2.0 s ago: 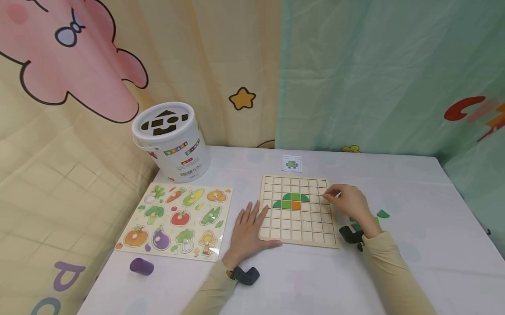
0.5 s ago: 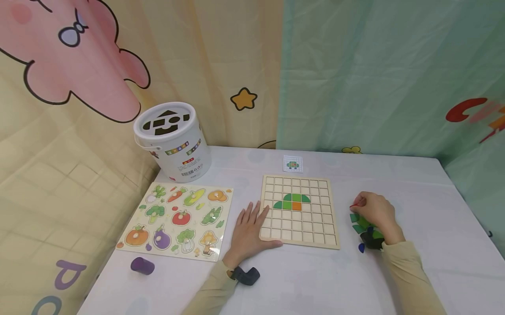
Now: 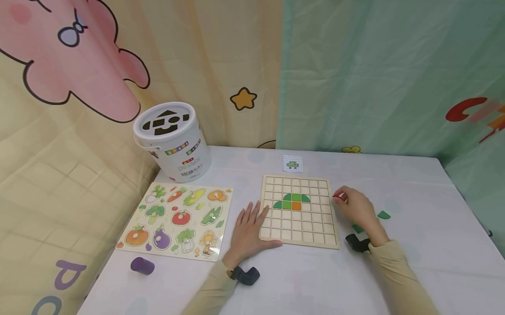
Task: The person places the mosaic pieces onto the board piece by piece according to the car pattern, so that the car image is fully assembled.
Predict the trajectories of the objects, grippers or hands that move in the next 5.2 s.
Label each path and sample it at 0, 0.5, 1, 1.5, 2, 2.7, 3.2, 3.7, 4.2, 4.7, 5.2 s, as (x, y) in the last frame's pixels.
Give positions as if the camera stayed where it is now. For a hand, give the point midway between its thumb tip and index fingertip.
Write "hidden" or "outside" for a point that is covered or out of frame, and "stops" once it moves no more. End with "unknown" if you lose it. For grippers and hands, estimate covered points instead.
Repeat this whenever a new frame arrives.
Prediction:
red quarter-circle tile: (335, 198) (310, 202) (306, 204) stops
right hand: (334, 199) (309, 204) (304, 206) (305, 207) (306, 209) (319, 213) (351, 219) (356, 220) (353, 218) (347, 216) (345, 216)

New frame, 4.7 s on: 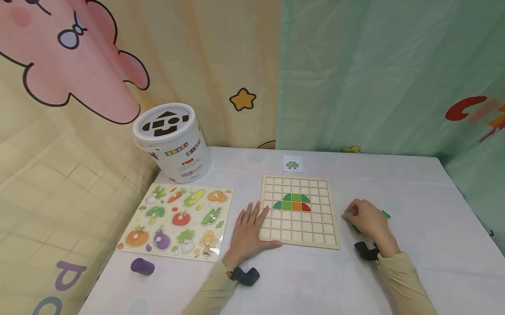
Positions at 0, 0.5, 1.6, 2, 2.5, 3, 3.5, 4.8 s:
dark green quarter-circle tile: (348, 214) (346, 215) (318, 203) (314, 206) stops
right hand: (347, 216) (345, 216) (319, 205) (314, 206) (316, 208) (316, 208) (316, 209) (356, 209)

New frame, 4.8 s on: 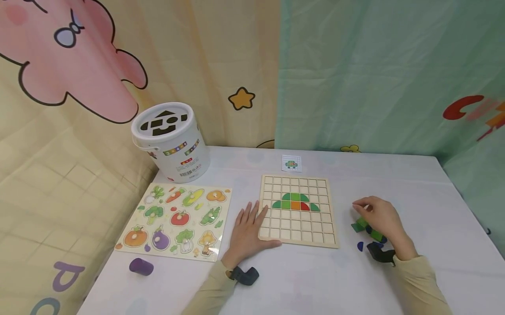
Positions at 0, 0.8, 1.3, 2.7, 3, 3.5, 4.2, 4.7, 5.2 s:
dark green quarter-circle tile: hidden (383, 214) (385, 217) (358, 212) (326, 213) (295, 210) (276, 211) stops
right hand: (355, 208) (381, 216) (389, 222) (357, 216) (327, 216) (294, 213) (276, 213) stops

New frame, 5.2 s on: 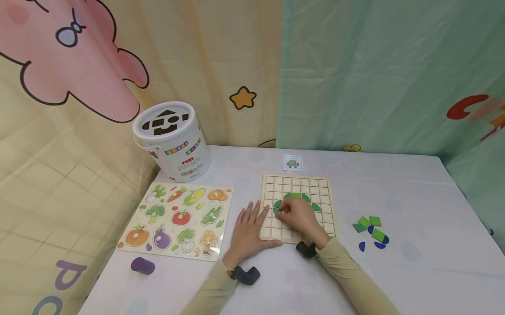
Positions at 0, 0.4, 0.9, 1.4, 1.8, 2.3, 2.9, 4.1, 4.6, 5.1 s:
light green square tile: (364, 222) (364, 222) (364, 222) (364, 222) (364, 221) (364, 220) (361, 218) (290, 214) (287, 213) (286, 213)
right hand: (276, 215) (278, 215) (295, 216) (350, 212) (366, 223) (365, 224) (361, 220) (289, 215) stops

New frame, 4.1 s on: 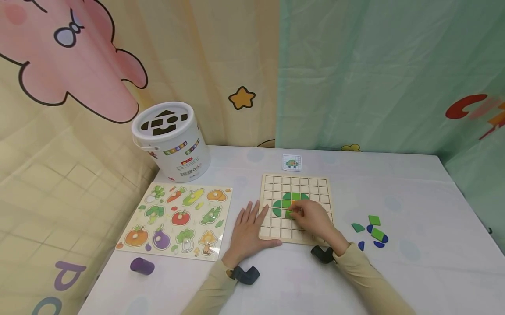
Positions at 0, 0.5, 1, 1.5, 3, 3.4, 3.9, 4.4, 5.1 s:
right hand: (288, 214) (286, 213) (285, 212) (285, 211) (329, 214) (367, 214) (375, 223) stops

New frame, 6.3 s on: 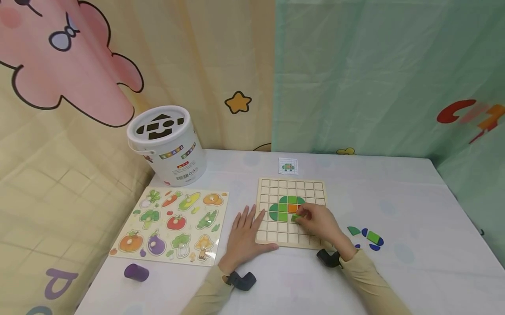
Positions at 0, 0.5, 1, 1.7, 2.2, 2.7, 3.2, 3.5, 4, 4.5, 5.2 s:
light green square tile: (373, 237) (373, 237) (373, 237) (373, 237) (373, 237) (373, 236) (373, 235) (373, 233) (375, 227) (367, 217) (313, 219)
right hand: (296, 220) (292, 218) (292, 218) (293, 219) (304, 225) (358, 227) (373, 238) (372, 237) (374, 230) (365, 221) (315, 220)

